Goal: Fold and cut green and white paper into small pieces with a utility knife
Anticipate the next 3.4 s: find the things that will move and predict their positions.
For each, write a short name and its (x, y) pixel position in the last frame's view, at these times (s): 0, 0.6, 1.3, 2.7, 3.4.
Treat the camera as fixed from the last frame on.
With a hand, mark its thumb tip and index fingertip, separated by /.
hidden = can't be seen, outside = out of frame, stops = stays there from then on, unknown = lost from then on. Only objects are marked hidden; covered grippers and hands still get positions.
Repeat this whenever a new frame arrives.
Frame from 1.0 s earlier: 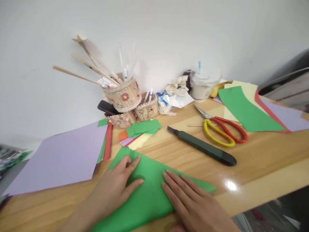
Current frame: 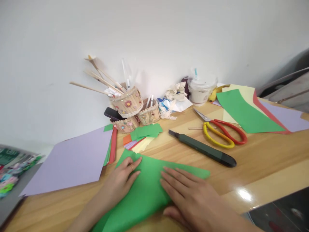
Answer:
folded green paper sheet: (146, 189) (143, 191) (146, 189) (154, 188) (154, 187)
left hand: (138, 169)/(143, 159) (138, 170)/(143, 157) (142, 181)/(142, 157) stops
right hand: (162, 209)/(159, 180) outside/(151, 178) outside/(154, 183) (183, 224)/(174, 191) outside/(196, 192)

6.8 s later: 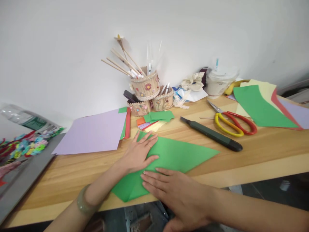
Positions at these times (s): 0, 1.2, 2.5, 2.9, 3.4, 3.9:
folded green paper sheet: (163, 159) (158, 162) (155, 161) (151, 163) (149, 167) outside
left hand: (157, 154)/(158, 138) (154, 150)/(159, 139) (198, 198)/(194, 171) (149, 218)/(151, 196) (118, 225)/(130, 209) (32, 212)/(4, 228)
right hand: outside/(142, 184) outside/(109, 204) (206, 189)/(196, 166) (221, 179)/(213, 159) (225, 188)/(221, 162) (204, 190)/(176, 167)

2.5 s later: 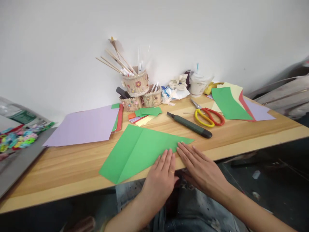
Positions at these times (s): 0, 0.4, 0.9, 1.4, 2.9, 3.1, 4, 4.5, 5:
folded green paper sheet: (142, 148) (139, 149) (137, 151) (103, 188) (151, 129) stops
left hand: (177, 176)/(174, 154) (135, 192)/(137, 174) (108, 198)/(119, 184) (42, 166)/(27, 167) (126, 140)/(122, 146) (126, 138)/(121, 145) (128, 138)/(123, 140) stops
right hand: (183, 168)/(175, 149) (195, 160)/(187, 142) (197, 165)/(192, 143) (173, 157)/(158, 148) (165, 135)/(172, 141) (163, 132)/(172, 136) (162, 131)/(170, 133) (163, 132)/(174, 134) (163, 133)/(172, 136)

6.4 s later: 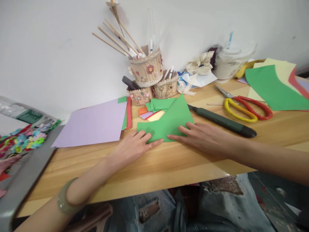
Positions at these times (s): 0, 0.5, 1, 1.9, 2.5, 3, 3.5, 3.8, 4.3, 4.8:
folded green paper sheet: (168, 124) (170, 125) (172, 126) (179, 125) (175, 126) (177, 126) (176, 126) (174, 128) stops
dark green utility knife: (222, 121) (222, 121) (222, 121) (224, 121) (228, 122) (233, 128) (244, 143) (242, 146) (239, 148) (239, 149)
left hand: (146, 144)/(161, 139) (148, 144)/(166, 140) (135, 147)/(150, 143) (162, 132)/(171, 138) (190, 143)/(187, 123) (187, 144)/(192, 115) (188, 143)/(188, 113) (187, 143)/(199, 134) stops
right hand: (188, 139)/(170, 136) (195, 142)/(175, 137) (219, 142)/(195, 134) (227, 121)/(226, 103) (233, 124)/(225, 113) (238, 120)/(224, 123) (244, 135)/(231, 138) (241, 151)/(219, 135) (243, 152)/(219, 137) (242, 153)/(220, 137)

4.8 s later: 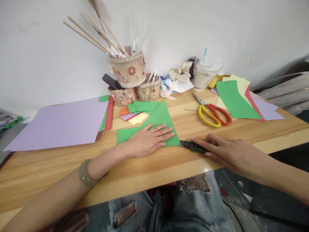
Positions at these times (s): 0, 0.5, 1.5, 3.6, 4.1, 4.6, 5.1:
folded green paper sheet: (153, 130) (162, 133) hidden (141, 137) (143, 138) stops
dark green utility knife: (207, 150) (224, 139) (224, 142) (217, 156) (217, 181) (205, 200) (201, 198)
left hand: (166, 144)/(175, 135) (174, 139)/(183, 129) unknown
right hand: (207, 153)/(192, 139) (219, 142)/(204, 132) (224, 143)/(204, 133) (215, 158)/(207, 149) (218, 188)/(207, 160) (216, 209)/(193, 189) (209, 205)/(188, 179)

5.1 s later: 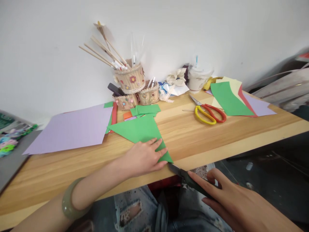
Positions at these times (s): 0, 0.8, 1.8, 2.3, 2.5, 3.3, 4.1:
dark green utility knife: (199, 187) (200, 190) (199, 186) (197, 182) (196, 180) (192, 172) (185, 157)
left hand: (165, 163)/(165, 150) (164, 160)/(165, 148) (161, 158)/(162, 140) (161, 158)/(162, 140) unknown

